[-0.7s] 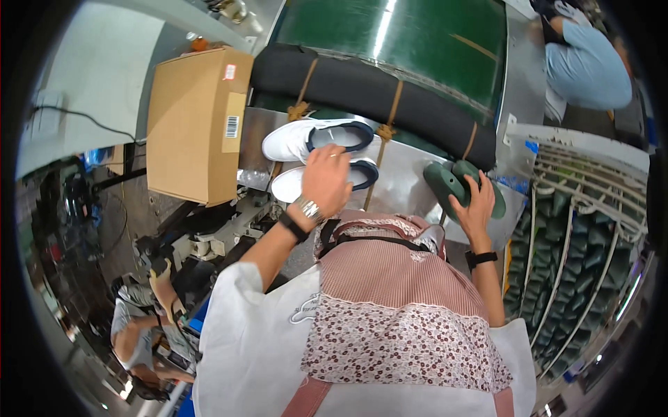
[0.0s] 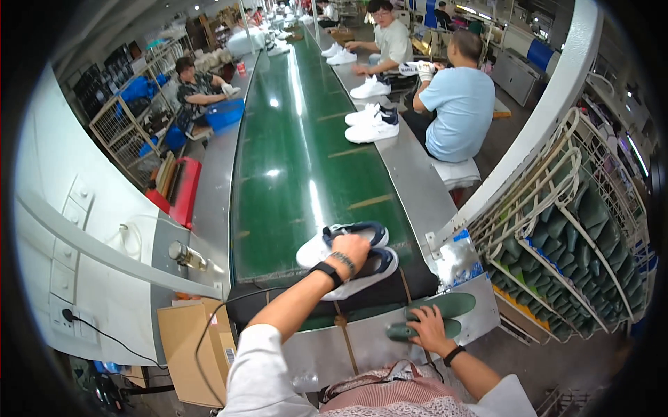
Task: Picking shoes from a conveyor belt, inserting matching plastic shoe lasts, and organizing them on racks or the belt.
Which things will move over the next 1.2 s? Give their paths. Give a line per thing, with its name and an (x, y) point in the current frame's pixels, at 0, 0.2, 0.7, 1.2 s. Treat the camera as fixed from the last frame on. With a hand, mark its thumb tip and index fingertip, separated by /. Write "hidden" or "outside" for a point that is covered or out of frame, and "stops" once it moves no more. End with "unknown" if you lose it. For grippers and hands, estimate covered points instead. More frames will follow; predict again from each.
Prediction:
pair of white sneakers: (347, 259) (367, 231) stops
pair of green plastic shoe lasts: (433, 317) (439, 322) (443, 316) (438, 337)
left hand: (363, 250)/(359, 250) (419, 267)/(410, 255) (435, 311)/(427, 301) (431, 347)/(426, 341)
right hand: (412, 340)/(410, 326) (427, 354)/(423, 341) (416, 342)/(446, 338) (436, 369)/(455, 344)

